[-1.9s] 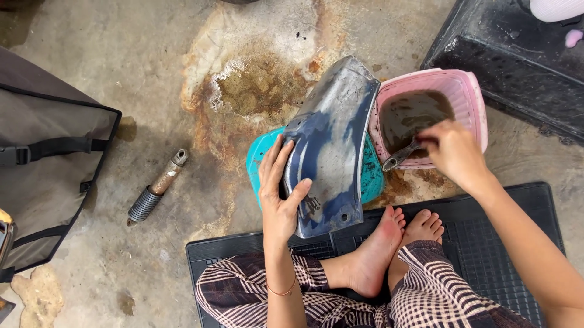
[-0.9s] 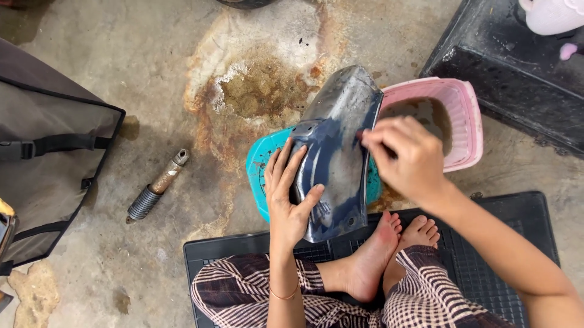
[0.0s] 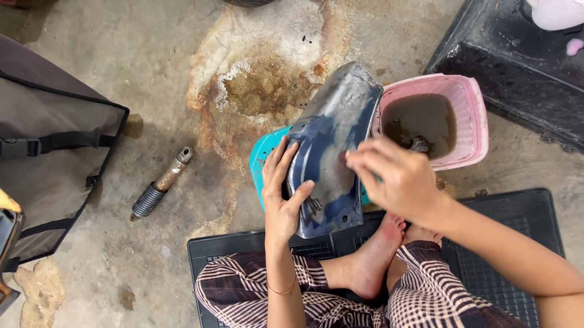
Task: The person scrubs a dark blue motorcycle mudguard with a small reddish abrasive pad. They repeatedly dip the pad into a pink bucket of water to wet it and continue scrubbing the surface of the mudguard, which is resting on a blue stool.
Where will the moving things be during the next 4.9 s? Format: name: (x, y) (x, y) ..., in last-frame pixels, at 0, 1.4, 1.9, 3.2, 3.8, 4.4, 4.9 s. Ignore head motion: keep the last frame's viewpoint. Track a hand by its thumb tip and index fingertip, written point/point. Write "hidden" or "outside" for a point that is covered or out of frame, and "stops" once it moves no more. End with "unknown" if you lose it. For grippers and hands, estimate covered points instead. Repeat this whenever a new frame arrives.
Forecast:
small reddish abrasive pad: (349, 157) (348, 166) (349, 147) (350, 179) (347, 180) (344, 168) (343, 170)
right hand: (354, 156)/(350, 160) (354, 168)/(351, 169) (358, 148)/(357, 149) (363, 179)/(365, 183) (356, 180)/(359, 182) (355, 168)/(355, 171) (352, 169)/(352, 171)

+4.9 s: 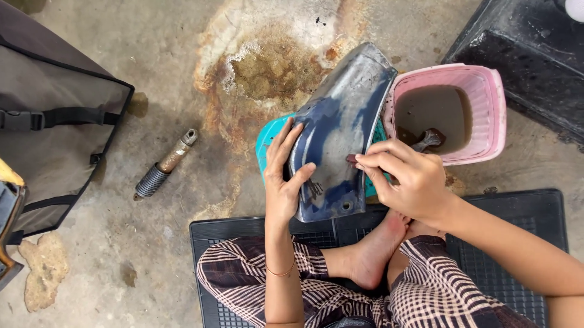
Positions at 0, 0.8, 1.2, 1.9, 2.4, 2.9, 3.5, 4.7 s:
small reddish abrasive pad: (352, 159) (349, 166) (346, 181) (355, 170) (357, 153) (353, 147) (356, 151) (365, 162)
right hand: (362, 160)/(362, 162) (362, 166)/(357, 168) (360, 180)/(353, 182) (366, 170)/(361, 171) (369, 151)/(369, 153) (367, 147)/(365, 149) (367, 151)/(363, 152) (372, 159)/(369, 162)

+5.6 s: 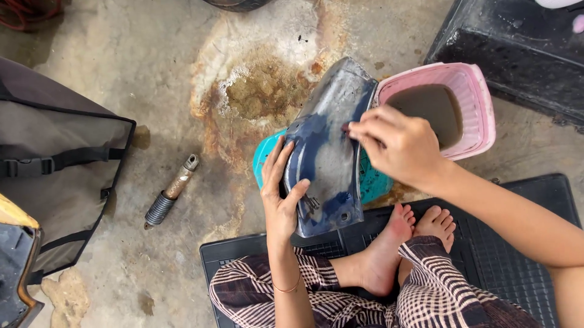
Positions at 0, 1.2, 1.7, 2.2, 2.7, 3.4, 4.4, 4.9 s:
small reddish abrasive pad: (348, 128) (341, 150) (372, 108) (451, 109) (418, 141) (340, 176) (340, 159) (345, 140)
right hand: (353, 129)/(353, 129) (351, 150)/(347, 153) (380, 113)/(381, 108) (458, 116)/(451, 103) (434, 151)/(423, 133) (351, 174)/(346, 177) (345, 159)/(348, 161) (351, 138)/(355, 141)

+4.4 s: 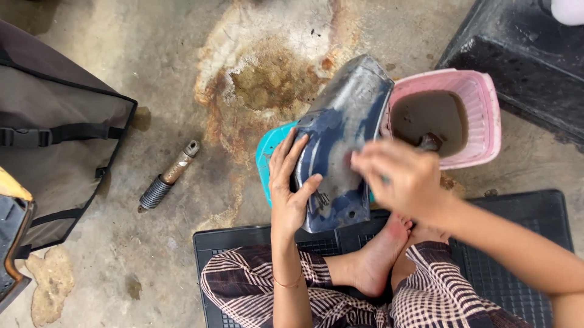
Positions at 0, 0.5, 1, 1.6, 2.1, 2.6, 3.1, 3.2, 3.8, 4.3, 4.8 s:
small reddish abrasive pad: (352, 159) (358, 139) (352, 170) (353, 160) (348, 176) (346, 158) (352, 133) (345, 164) (340, 160) (345, 149) (350, 138)
left hand: (326, 177)/(307, 135) (325, 175)/(306, 135) (328, 175)/(307, 136) (327, 176)/(308, 136) (330, 174)/(310, 134) (328, 175)/(309, 135) (331, 174)/(311, 134) (334, 174)/(314, 134) (340, 178)/(320, 137) (339, 180)/(320, 137) (329, 174)/(310, 134)
right hand: (357, 159)/(360, 161) (365, 138)/(369, 142) (360, 167)/(360, 173) (363, 160)/(361, 162) (360, 175)/(354, 180) (352, 157)/(351, 162) (359, 132)/(359, 136) (353, 163)/(351, 169) (351, 159)/(347, 165) (353, 150)/(351, 154) (358, 138)/(356, 140)

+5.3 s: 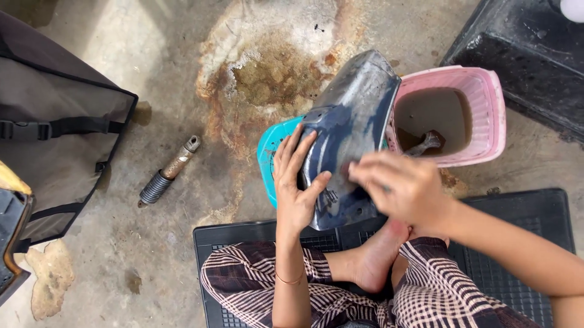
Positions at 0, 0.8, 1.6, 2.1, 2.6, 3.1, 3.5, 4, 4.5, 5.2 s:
small reddish abrasive pad: (349, 169) (341, 205) (354, 193) (361, 180) (363, 166) (366, 164) (365, 175) (367, 163) (362, 178) (364, 169)
right hand: (358, 171)/(353, 174) (355, 202)/(346, 208) (365, 193)/(362, 197) (370, 181)/(365, 182) (373, 166)/(373, 166) (374, 164)/(371, 166) (375, 176)/(369, 180) (377, 162)/(375, 166) (372, 179)/(365, 180) (372, 171)/(371, 173)

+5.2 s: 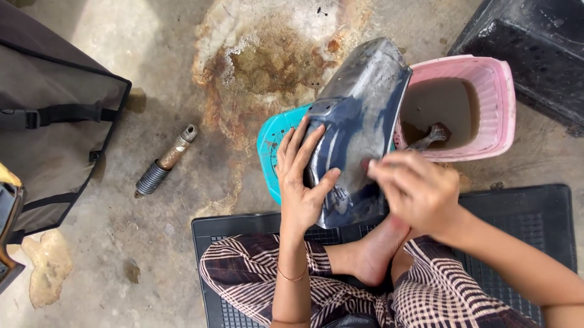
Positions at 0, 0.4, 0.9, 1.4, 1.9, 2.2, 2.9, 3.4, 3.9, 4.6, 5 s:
small reddish abrasive pad: (368, 165) (352, 199) (365, 169) (365, 166) (354, 188) (360, 181) (351, 194) (369, 153) (363, 173) (369, 156) (363, 174)
right hand: (376, 167)/(375, 170) (365, 197)/(358, 202) (375, 169)/(370, 170) (379, 169)/(373, 168) (368, 190)/(361, 191) (372, 185)/(366, 185) (367, 194)/(358, 197) (381, 155)/(379, 155) (373, 175)/(366, 174) (379, 159)/(377, 156) (376, 177)/(369, 178)

